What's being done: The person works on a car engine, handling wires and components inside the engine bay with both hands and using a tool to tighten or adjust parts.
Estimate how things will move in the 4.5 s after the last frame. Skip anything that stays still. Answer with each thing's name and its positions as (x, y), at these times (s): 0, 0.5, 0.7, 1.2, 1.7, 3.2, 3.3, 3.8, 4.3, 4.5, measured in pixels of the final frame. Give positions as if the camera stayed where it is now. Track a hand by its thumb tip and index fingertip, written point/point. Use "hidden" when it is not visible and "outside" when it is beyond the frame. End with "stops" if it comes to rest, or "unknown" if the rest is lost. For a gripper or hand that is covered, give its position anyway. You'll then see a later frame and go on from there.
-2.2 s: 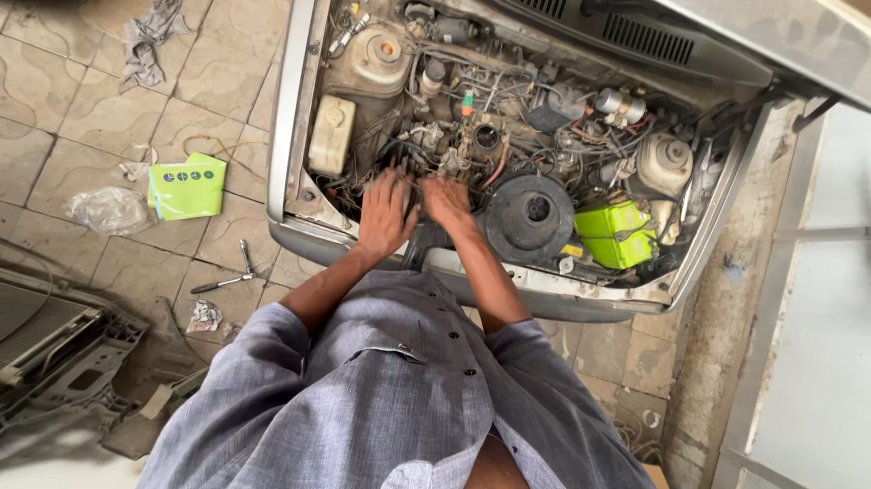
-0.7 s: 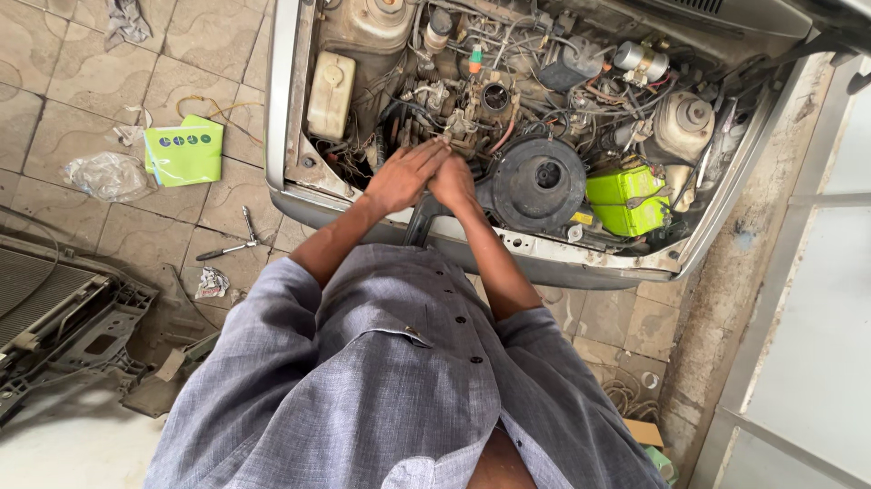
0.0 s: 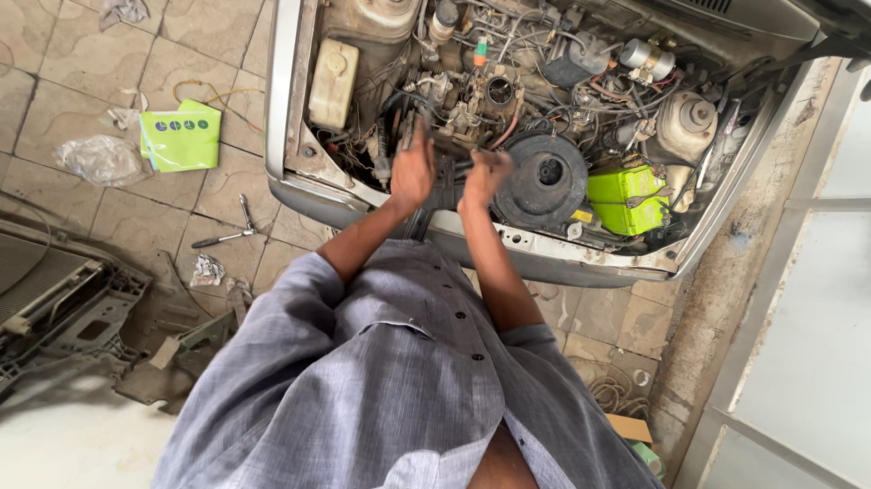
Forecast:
dark metal T-handle socket wrench: (450, 144) (449, 142) (445, 132) (448, 148) (457, 128) (453, 143) (458, 144) (439, 140) (462, 158) (460, 170)
left hand: (431, 149)/(421, 121) (430, 187)/(436, 150) (431, 161)/(437, 115) (441, 160)/(437, 146) (448, 174)/(439, 156) (453, 159)/(453, 122) (450, 155)/(441, 122) (417, 156)/(425, 130) (449, 178)/(449, 165) (442, 196)/(447, 191)
right hand: (469, 149)/(482, 146) (454, 160)/(457, 136) (452, 165)/(462, 133) (461, 144)/(464, 133) (450, 137)/(460, 126) (463, 152)/(455, 134) (468, 142)/(476, 114) (469, 166)/(450, 160) (455, 158)/(485, 131) (456, 163)/(487, 140)

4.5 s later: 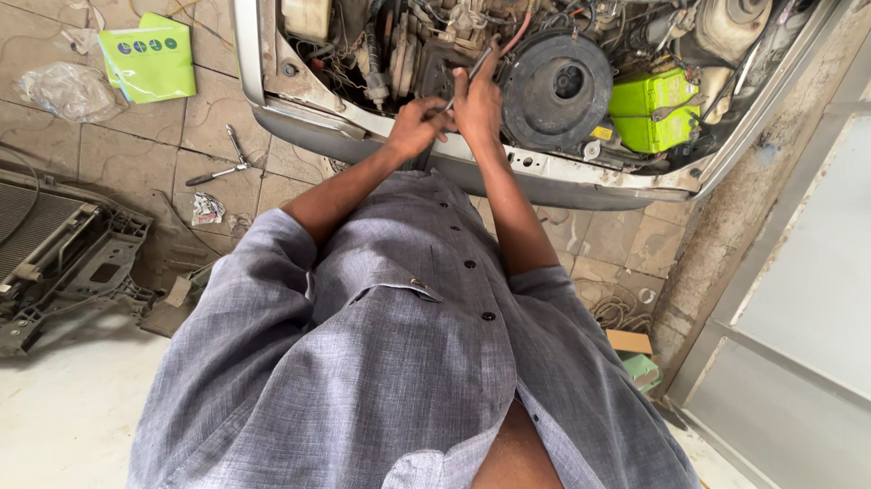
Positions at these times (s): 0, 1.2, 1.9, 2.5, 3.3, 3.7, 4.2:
dark metal T-handle socket wrench: (465, 82) (449, 78) (425, 72) (452, 75) (449, 46) (450, 72) (469, 85)
left hand: (445, 114)/(451, 108) (437, 83)/(419, 77) (418, 98)/(407, 62) (446, 76)/(434, 37) (433, 92)/(442, 48) (449, 78)/(445, 54) (454, 91)/(451, 55)
right hand: (461, 72)/(498, 41) (458, 73)/(508, 70) (450, 87)/(435, 27) (476, 78)/(472, 93) (467, 95)/(464, 53) (472, 90)/(458, 64) (464, 78)/(503, 72)

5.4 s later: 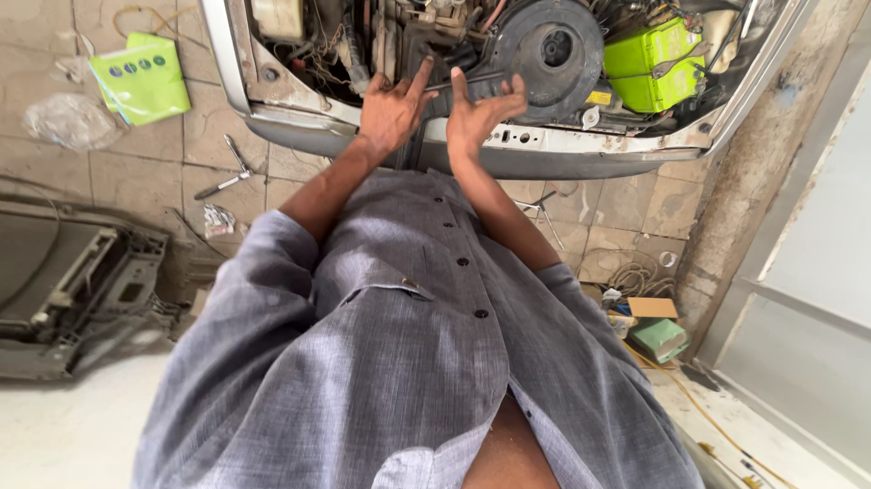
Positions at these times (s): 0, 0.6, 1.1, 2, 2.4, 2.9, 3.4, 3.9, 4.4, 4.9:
dark metal T-handle socket wrench: (452, 83) (429, 45) (438, 52) (459, 56) (603, 157) (625, 194) (637, 193) (616, 179) (532, 141) (481, 118)
round black air filter housing with intake snout: (540, 62) (540, 62) (540, 62) (540, 62) (540, 62) (536, 76) (524, 86) (442, 69) (407, 57) (390, 60)
left hand: (432, 96)/(427, 57) (420, 96)/(408, 46) (421, 68)/(404, 28) (442, 109)/(430, 66) (430, 109)/(423, 89) (429, 147)/(391, 130) (424, 142)/(393, 140) (374, 82)/(387, 111) (293, 57)/(348, 76) (290, 53)/(328, 80)
right hand: (452, 74)/(500, 78) (449, 85)/(436, 39) (447, 57)/(480, 27) (450, 55)/(452, 64) (621, 162)/(610, 164) (669, 225)/(653, 234) (670, 209)/(661, 222) (644, 191)/(636, 201) (550, 150)/(544, 161) (488, 137)/(485, 149)

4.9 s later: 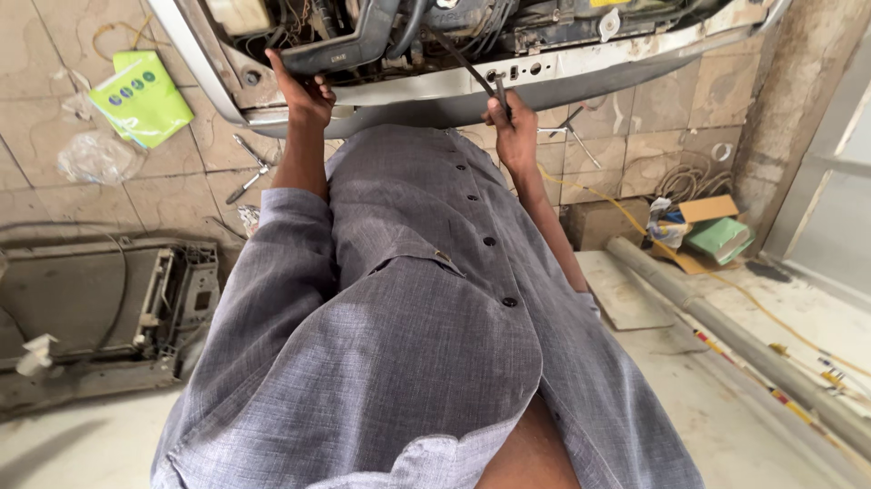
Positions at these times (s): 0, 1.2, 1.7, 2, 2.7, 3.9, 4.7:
dark metal T-handle socket wrench: (479, 77) (467, 83) (473, 84) (473, 86) (455, 87) (434, 74) (455, 63)
round black air filter housing with intake snout: (367, 30) (370, 31) (374, 35) (377, 36) (407, 32) stops
left hand: (263, 52)/(309, 69) (290, 36)/(298, 46) (338, 43)/(336, 42) (351, 48)/(351, 46) (420, 77)/(429, 42) (423, 102)/(392, 53) (459, 87)/(428, 25)
right hand: (491, 98)/(491, 110) (475, 97)/(477, 107) (479, 96)/(477, 105) (478, 97)/(476, 107) (455, 112)/(451, 109) (459, 91)/(438, 72) (461, 103)/(460, 59)

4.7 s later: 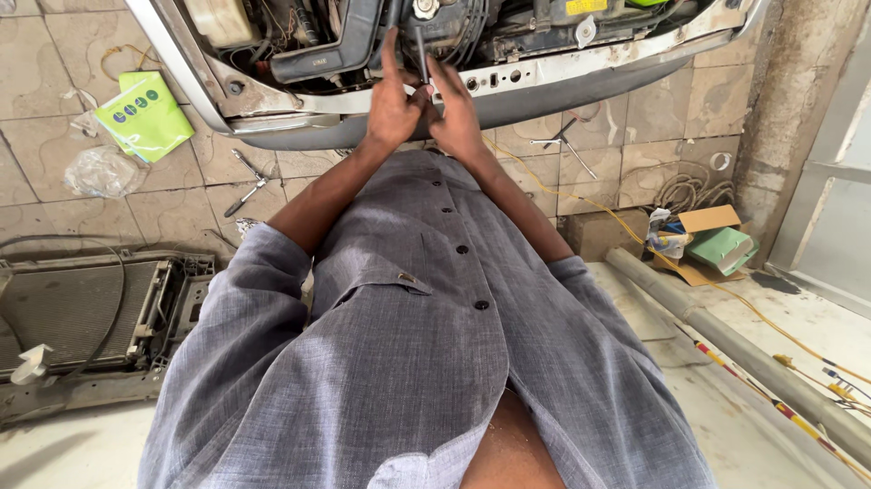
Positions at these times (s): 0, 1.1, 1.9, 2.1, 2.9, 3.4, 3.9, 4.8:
dark metal T-handle socket wrench: (422, 65) (432, 86) (438, 89) (433, 76) (446, 54) (436, 74) (438, 65) (413, 95)
left hand: (427, 88)/(392, 27) (433, 109)/(421, 114) (424, 100)/(412, 46) (431, 103)/(415, 41) (436, 94)/(419, 32) (443, 80)/(429, 72) (450, 101)/(444, 78) (422, 137)/(429, 127)
right hand: (431, 105)/(426, 60) (436, 84)/(441, 65) (453, 84)/(454, 67) (444, 83)/(443, 71) (438, 75)/(447, 37) (462, 81)/(448, 62) (460, 83)/(446, 63) (428, 122)/(417, 96)

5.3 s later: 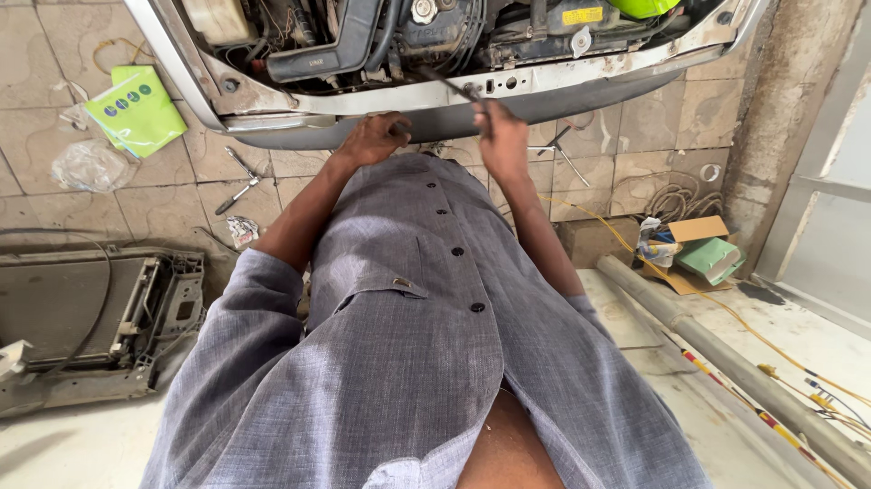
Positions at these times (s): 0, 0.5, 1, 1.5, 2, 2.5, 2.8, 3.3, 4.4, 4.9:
dark metal T-handle socket wrench: (463, 92) (520, 82) (534, 79) (543, 69) (527, 73) (517, 66) (506, 86) (505, 94) (517, 98) (515, 101)
left hand: (408, 139)/(408, 127) (408, 134)/(406, 123) (410, 134)/(408, 123) (418, 126)/(413, 117) (479, 91)/(477, 66) (463, 101)/(462, 68) (496, 96)/(507, 81) (471, 110)/(506, 91) (467, 108)/(509, 82) (472, 111)/(513, 87)
right hand: (481, 115)/(477, 107) (529, 102)/(525, 99) (545, 87)/(542, 81) (558, 73)/(556, 66) (544, 81)/(539, 82) (532, 52)/(520, 75) (537, 70)/(525, 71) (528, 120)/(530, 95) (532, 120)/(552, 84) (536, 116)/(540, 110)

